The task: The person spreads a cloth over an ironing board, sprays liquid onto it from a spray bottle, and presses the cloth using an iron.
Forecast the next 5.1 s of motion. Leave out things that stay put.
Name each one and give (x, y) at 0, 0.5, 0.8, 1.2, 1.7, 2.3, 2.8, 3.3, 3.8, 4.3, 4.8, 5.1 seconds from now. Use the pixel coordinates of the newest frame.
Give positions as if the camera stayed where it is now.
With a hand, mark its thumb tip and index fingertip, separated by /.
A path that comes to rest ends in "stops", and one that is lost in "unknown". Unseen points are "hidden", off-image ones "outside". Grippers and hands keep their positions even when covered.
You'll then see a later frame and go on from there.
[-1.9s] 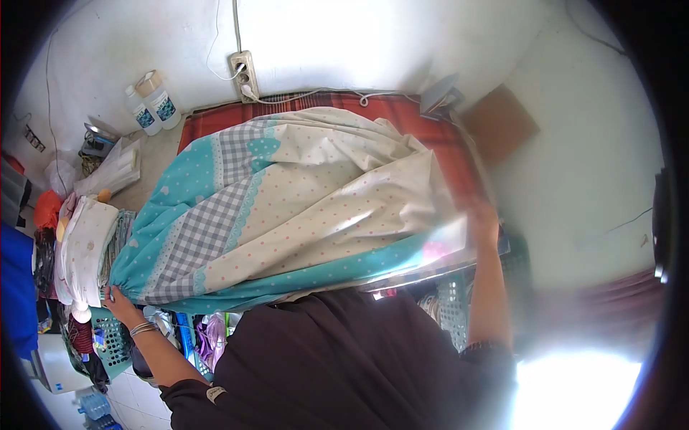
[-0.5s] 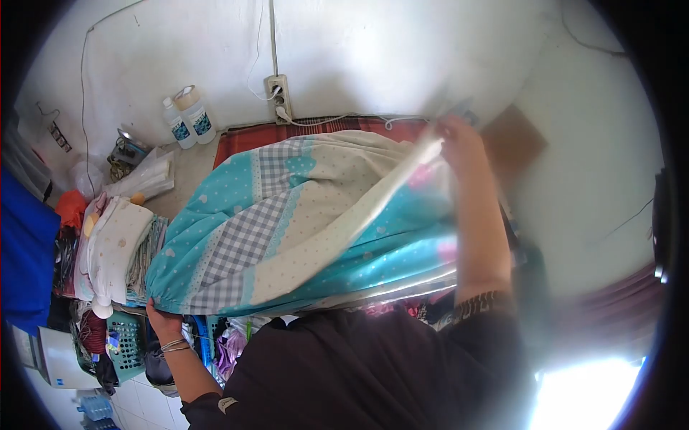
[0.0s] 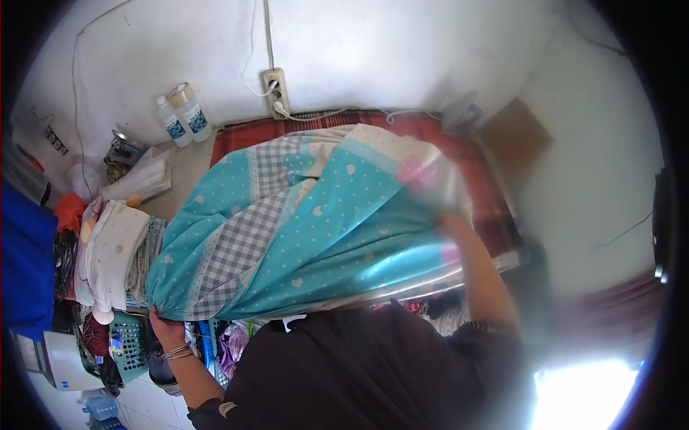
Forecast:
teal and cream patterned cloth: (310, 220) (325, 220) (325, 222) (317, 222) (322, 229) (299, 209) (296, 197) (298, 195) (288, 195) (366, 275) (409, 73) (494, 1)
left hand: (154, 305)/(162, 294) (152, 299)/(161, 288) (150, 296)/(160, 287) (152, 300)/(161, 288) (152, 297)/(162, 287) (156, 306)/(162, 295) (159, 307)/(166, 301) (159, 307)/(164, 301) (144, 294)/(153, 282) (92, 337)/(80, 318) (85, 39)/(85, 45) unknown
right hand: (437, 228)/(437, 219) (473, 254)/(476, 250) (479, 214)/(487, 207) (458, 258)/(466, 255) (474, 281)/(479, 279) (418, 96)/(422, 97) (363, 124)/(365, 125) (364, 118)/(362, 115) (477, 127)/(472, 123) (641, 248)/(641, 243) (614, 63)/(612, 61) unknown

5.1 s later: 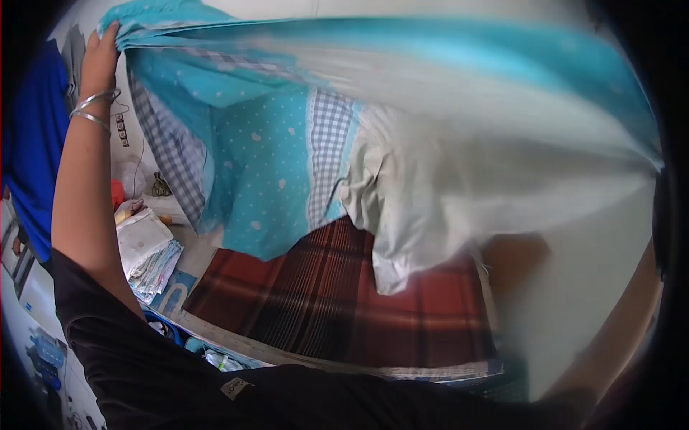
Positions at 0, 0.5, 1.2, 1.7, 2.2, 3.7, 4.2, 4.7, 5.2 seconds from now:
teal and cream patterned cloth: (355, 124) (364, 296) (353, 107) (359, 259) (359, 283) (359, 288) (357, 292) stops
left hand: (117, 27)/(117, 26) (150, 315)/(145, 325) (155, 60)/(159, 51) (188, 264)/(189, 257) (205, 295)/(206, 295) (205, 308)/(208, 306) (207, 310)/(207, 310) (207, 311)/(199, 308) (208, 313)/(201, 314)
right hand: (650, 186)/(647, 180) (617, 363)/(625, 350) unknown

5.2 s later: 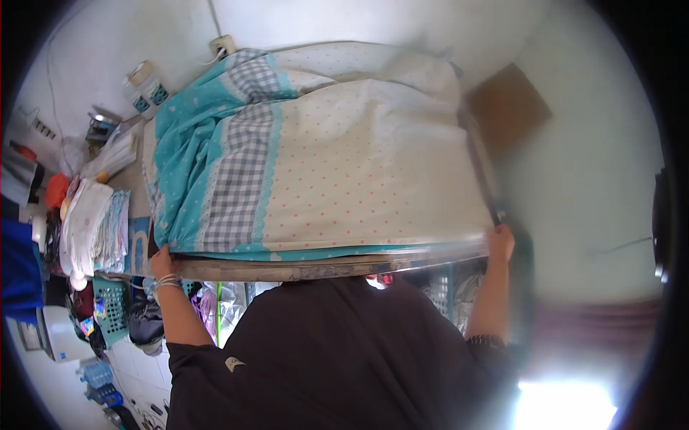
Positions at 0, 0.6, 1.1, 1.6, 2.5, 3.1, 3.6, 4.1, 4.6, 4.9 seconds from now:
teal and cream patterned cloth: (315, 158) (315, 153) (315, 157) (316, 155) (283, 167) (240, 154) (214, 141) (184, 127) (209, 143) (204, 144)
left hand: (170, 245)/(166, 249) (163, 245)/(167, 244) (165, 245)/(165, 246) (160, 235)/(162, 234) (169, 234)/(156, 235) (152, 211)/(144, 210) (146, 172)/(143, 175) (129, 166)/(123, 148) (148, 227)/(142, 221) (141, 211)/(132, 201)
right hand: (492, 230)/(495, 232) (504, 225)/(506, 215) (490, 232)/(490, 226) (484, 230)/(490, 231) (473, 204)/(483, 196) (310, 201)/(311, 185) (188, 188)/(183, 179) (156, 197)/(145, 181) (169, 231)/(162, 217) (182, 178)/(181, 173)

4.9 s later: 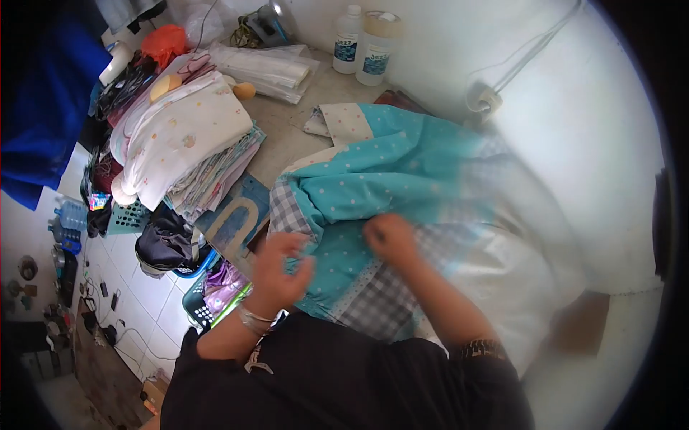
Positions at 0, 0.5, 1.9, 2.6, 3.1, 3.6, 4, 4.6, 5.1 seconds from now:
teal and cream patterned cloth: (425, 231) (425, 222) (475, 269) (493, 306) (502, 323) (494, 325) (488, 314) (481, 314) (494, 317)
left hand: (314, 265)/(308, 240) (366, 258)/(376, 245) (403, 265)/(406, 235) (382, 348)/(395, 324) (334, 327)/(344, 312) (311, 306)/(319, 288) (297, 301)/(308, 284) (419, 323)/(429, 305) (375, 315)/(363, 301)
right hand: (370, 233)/(371, 224) (414, 192)/(409, 181) (493, 309)/(504, 304) (500, 348)/(512, 340) (509, 403)/(514, 403) (508, 399)/(506, 404) (510, 400)/(507, 404) (453, 365)/(465, 347) (509, 387)/(520, 383)

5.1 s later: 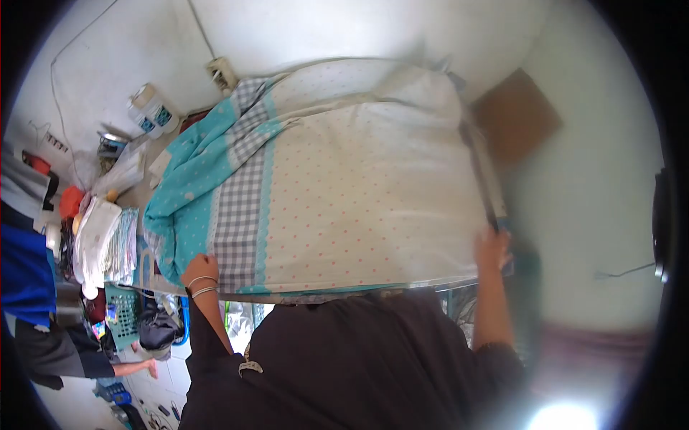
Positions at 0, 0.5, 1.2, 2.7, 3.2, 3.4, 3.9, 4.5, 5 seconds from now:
teal and cream patterned cloth: (323, 183) (348, 183) (348, 184) (319, 174) stops
white spray bottle with green trigger: hidden hidden hidden (502, 311) (506, 228) (491, 181) (382, 149) (212, 201) (189, 240)
left hand: (220, 256)/(210, 253) (239, 268)/(233, 266) (325, 267)/(316, 240) (264, 270)/(254, 252) (262, 273)/(247, 256) (260, 274)/(245, 257) (259, 278)/(244, 261) (191, 289)/(182, 274) (144, 311)/(136, 301)
right hand: (470, 232)/(484, 219) (478, 241)/(494, 228) (470, 215)/(483, 202) (509, 297)/(513, 287) (492, 196)/(490, 189) (476, 145)/(474, 140) (348, 114)/(348, 110) (182, 181)/(187, 174) (169, 236)/(174, 228)

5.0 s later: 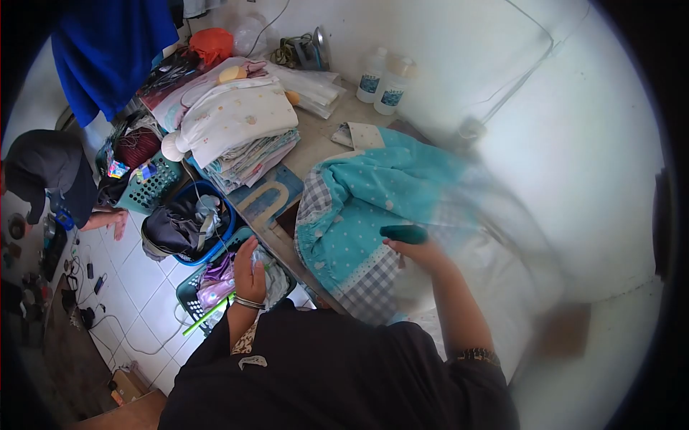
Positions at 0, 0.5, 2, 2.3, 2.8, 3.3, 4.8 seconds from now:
white spray bottle with green trigger: (410, 271) (448, 314) (509, 396) (503, 416) outside hidden hidden
clothes iron: (564, 285) (564, 285) (564, 285) (564, 285) (564, 285) (564, 285) (491, 338)
left hand: (260, 262)/(256, 243) (281, 240)/(281, 222) (427, 344)/(435, 330) (437, 349)/(446, 335) (437, 352)/(447, 331) (422, 353)/(420, 342) (387, 279)/(388, 264)
right hand: (393, 246)/(392, 238) (442, 283)/(440, 271) (518, 375)/(520, 366) (511, 399)/(513, 393) (501, 429)/(500, 429) (452, 429)/outside (495, 331)/(502, 325)

